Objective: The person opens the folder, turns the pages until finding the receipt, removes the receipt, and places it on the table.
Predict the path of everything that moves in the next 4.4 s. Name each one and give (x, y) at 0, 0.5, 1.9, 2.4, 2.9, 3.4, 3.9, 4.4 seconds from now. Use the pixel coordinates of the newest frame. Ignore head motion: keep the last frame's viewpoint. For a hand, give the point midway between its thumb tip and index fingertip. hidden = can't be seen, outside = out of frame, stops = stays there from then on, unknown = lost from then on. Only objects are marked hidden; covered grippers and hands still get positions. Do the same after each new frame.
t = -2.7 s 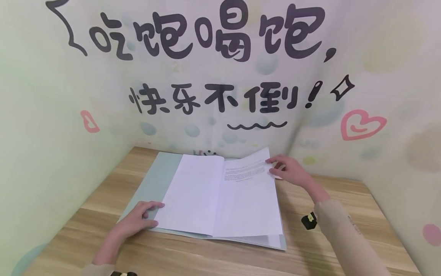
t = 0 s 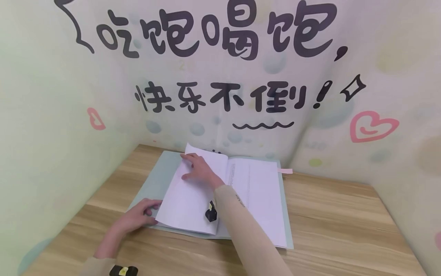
right hand: (181, 166) (183, 172) (182, 180) (184, 175) (215, 163) (257, 164) (274, 173) (274, 181)

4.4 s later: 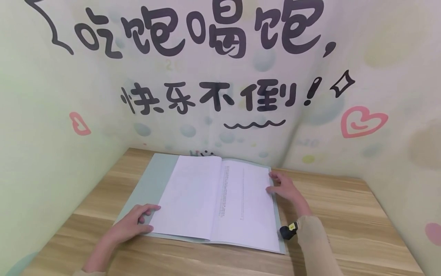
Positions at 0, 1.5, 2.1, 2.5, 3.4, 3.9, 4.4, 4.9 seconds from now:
white page with printed table: (246, 202) (246, 202) (246, 202) (246, 202) (244, 204) (243, 204) (237, 204) (223, 202)
right hand: (267, 179) (267, 181) (268, 180) (268, 179) (269, 170) (269, 168) (262, 157) (244, 146)

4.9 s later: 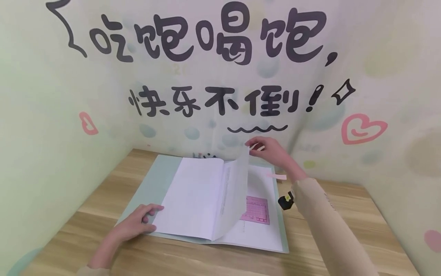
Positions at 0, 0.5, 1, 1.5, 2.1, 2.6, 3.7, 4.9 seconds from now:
white page with printed table: (234, 195) (223, 183) (204, 191) (189, 195) (184, 197) (185, 201) (186, 201) (193, 197)
right hand: (247, 149) (228, 143) (203, 143) (183, 153) (177, 168) (178, 178) (175, 184) (208, 165)

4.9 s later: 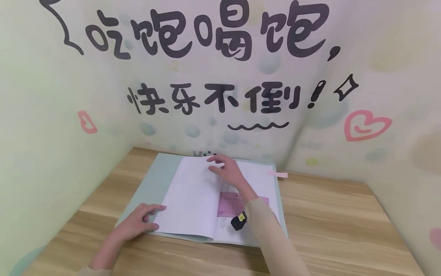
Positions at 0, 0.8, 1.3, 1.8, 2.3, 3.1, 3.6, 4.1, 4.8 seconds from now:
pink receipt: (238, 205) (238, 205) (238, 205) (238, 205) (249, 211) stops
right hand: (208, 164) (249, 178) (261, 198) (264, 207) (264, 210) (264, 211) (264, 209) stops

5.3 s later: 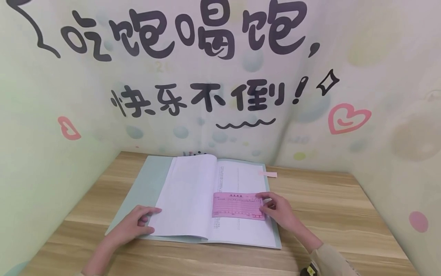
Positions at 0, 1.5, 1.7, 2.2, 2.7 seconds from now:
pink receipt: (238, 205) (295, 198) (298, 198) (304, 198) (302, 199)
right hand: (258, 202) (312, 195) (315, 195) (320, 196) (319, 199)

